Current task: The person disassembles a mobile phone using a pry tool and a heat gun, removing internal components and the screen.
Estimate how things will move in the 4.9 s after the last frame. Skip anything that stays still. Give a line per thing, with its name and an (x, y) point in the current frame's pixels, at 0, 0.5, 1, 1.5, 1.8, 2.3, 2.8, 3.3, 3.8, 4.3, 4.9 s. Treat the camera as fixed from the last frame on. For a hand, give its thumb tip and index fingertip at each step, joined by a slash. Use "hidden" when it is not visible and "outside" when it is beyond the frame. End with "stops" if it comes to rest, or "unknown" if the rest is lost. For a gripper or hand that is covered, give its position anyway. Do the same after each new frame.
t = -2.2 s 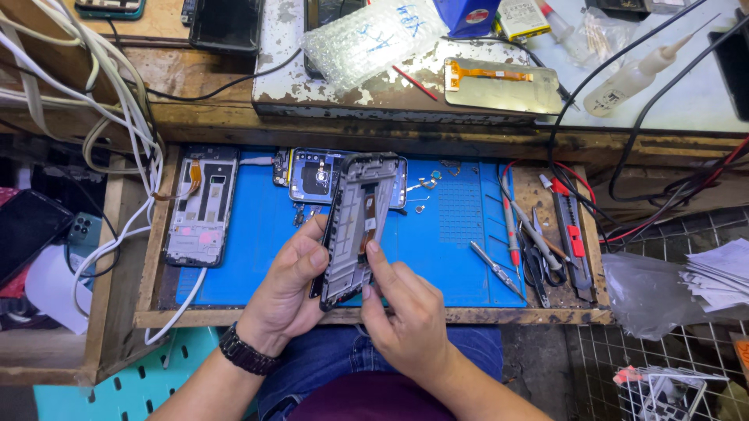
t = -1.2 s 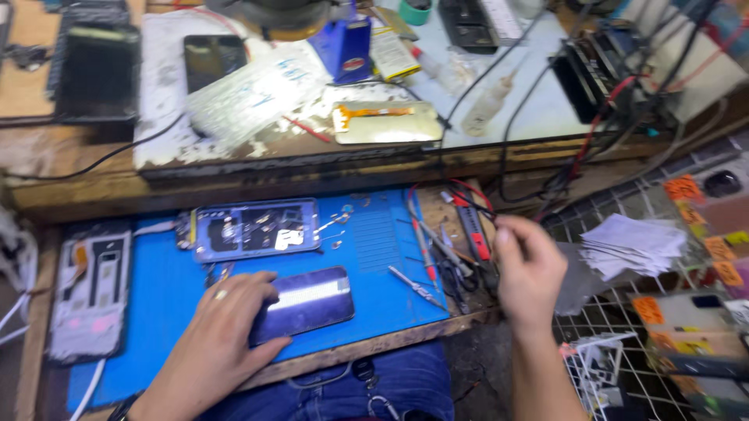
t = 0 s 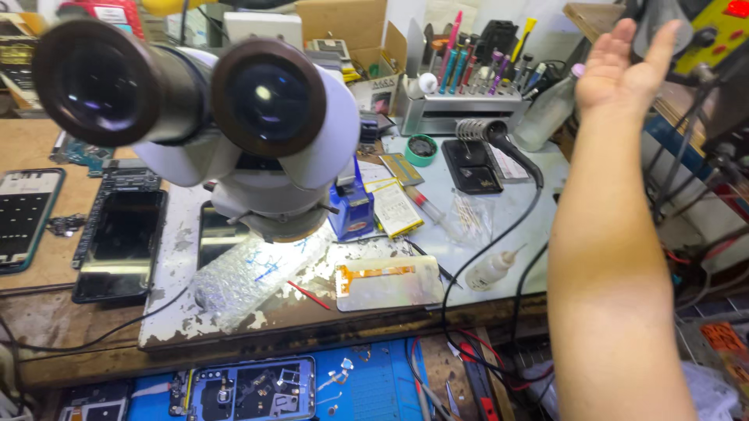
black heat gun: (664, 23) (649, 46) (544, 180) outside outside outside outside outside outside outside outside
right hand: (691, 15)/(644, 21) (702, 59)/(666, 36) (615, 258)/(572, 233) outside outside outside outside outside outside outside outside

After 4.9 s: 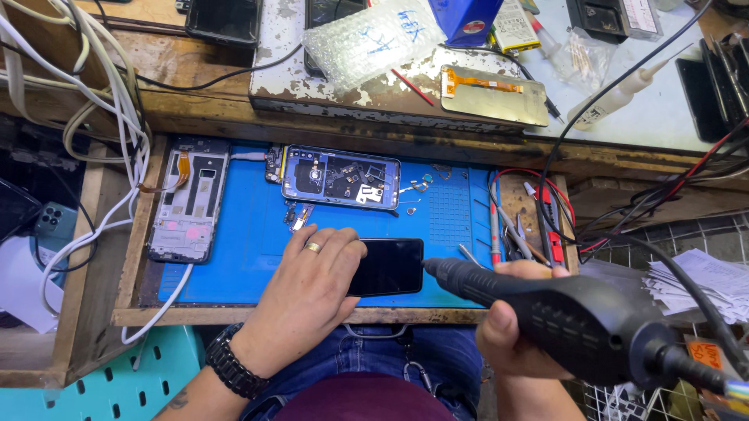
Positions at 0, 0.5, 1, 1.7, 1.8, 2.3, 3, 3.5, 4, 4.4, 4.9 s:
black heat gun: (564, 319) (547, 357) (569, 306) (565, 301) (566, 311) (546, 362) (566, 327) (554, 300) (573, 324) (545, 356) (566, 338)
right hand: (499, 306)/(577, 275) (477, 336)/(498, 317) (498, 289)/(560, 264) (490, 281)/(531, 258) (493, 295)/(547, 265) (479, 336)/(511, 321) (499, 306)/(572, 281) (489, 285)/(566, 256) (509, 310)/(577, 283) (481, 327)/(501, 322) (499, 320)/(578, 300)

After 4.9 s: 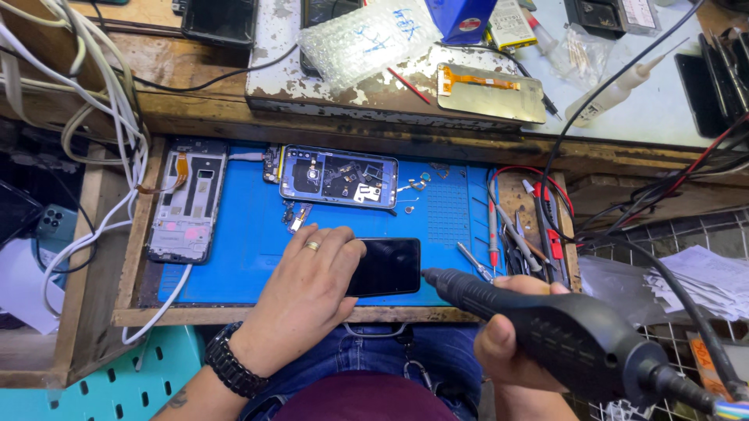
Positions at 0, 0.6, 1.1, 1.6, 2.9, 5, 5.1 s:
black phone screen panel with orange flex cable: (371, 267) (371, 269) (371, 268) (373, 266) (372, 267) hidden (366, 242)
black heat gun: (564, 337) (545, 289) (567, 307) (552, 359) (569, 298) outside outside
right hand: (497, 318)/(576, 298) (481, 278)/(541, 249) (498, 297)/(558, 267) (480, 326)/(500, 322) (501, 276)/(545, 249) outside outside

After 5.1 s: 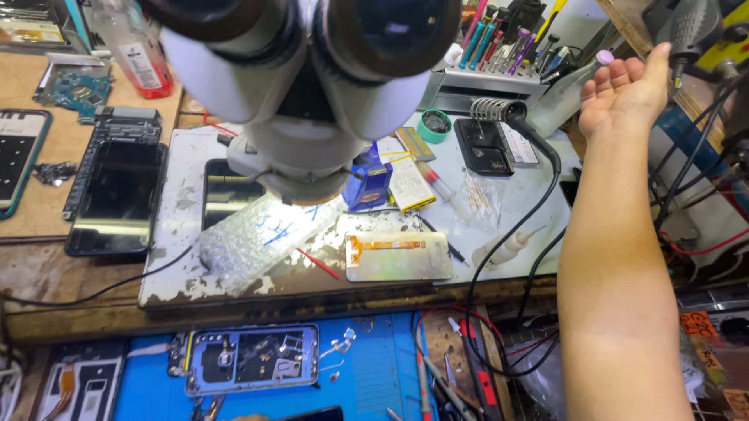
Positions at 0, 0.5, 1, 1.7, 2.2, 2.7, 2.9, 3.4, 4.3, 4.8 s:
black phone screen panel with orange flex cable: (307, 415) outside outside outside outside outside outside outside outside outside
left hand: outside/(273, 403) outside outside outside outside outside outside outside outside outside
right hand: (681, 42)/(634, 55) outside/(406, 420) outside outside outside outside outside outside outside outside

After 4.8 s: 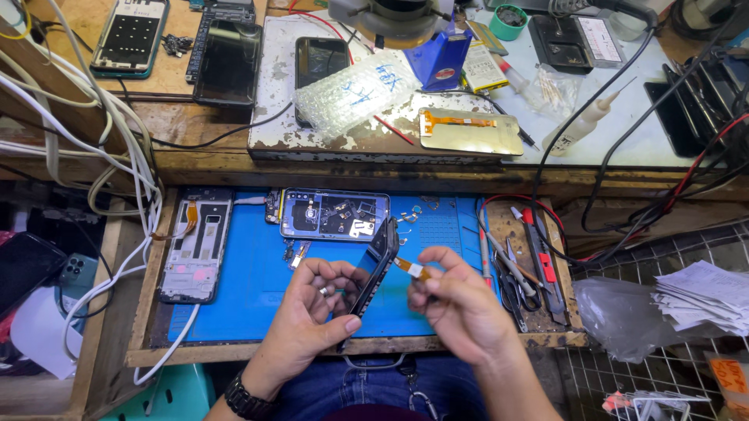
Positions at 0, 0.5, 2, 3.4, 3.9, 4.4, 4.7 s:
black phone screen panel with orange flex cable: (366, 283) (371, 285) (317, 271) (337, 270) stops
silver and black phone midframe: (374, 281) (417, 284) (466, 241) (628, 184) (498, 252) (512, 257) (506, 257)
left hand: (359, 324)/(338, 280) (370, 336)/(339, 281) (317, 325)/(301, 266) (340, 325)/(314, 274) (340, 325)/(314, 270) (340, 323)/(314, 272) (343, 325)/(320, 272)
right hand: (430, 284)/(422, 263) (431, 319)/(419, 244) (503, 263)/(526, 200) (618, 207)/(689, 216) (486, 284)/(558, 267) (496, 292)/(559, 283) (480, 299)/(556, 278)

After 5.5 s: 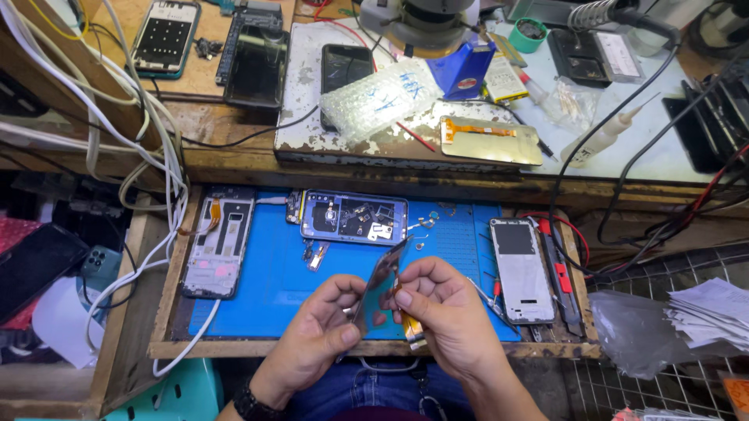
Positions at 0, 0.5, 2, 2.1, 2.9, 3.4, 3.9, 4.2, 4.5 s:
black phone screen panel with orange flex cable: (382, 289) (384, 303) (393, 314) (393, 314) (393, 313) stops
left hand: (356, 328)/(371, 289) (357, 313)/(378, 301) (370, 310)/(386, 306) (373, 311)/(387, 307) (393, 334)/(389, 305) (392, 336)/(386, 301) (394, 337)/(386, 298) (391, 338)/(384, 298) (393, 345)/(390, 303)
right hand: (403, 291)/(402, 277) (392, 296)/(414, 282) (391, 307)/(421, 255) (392, 309)/(422, 255) (395, 314)/(413, 269) (399, 315)/(400, 279) (403, 302)/(401, 281) (426, 286)/(427, 264) (407, 271)/(407, 265)

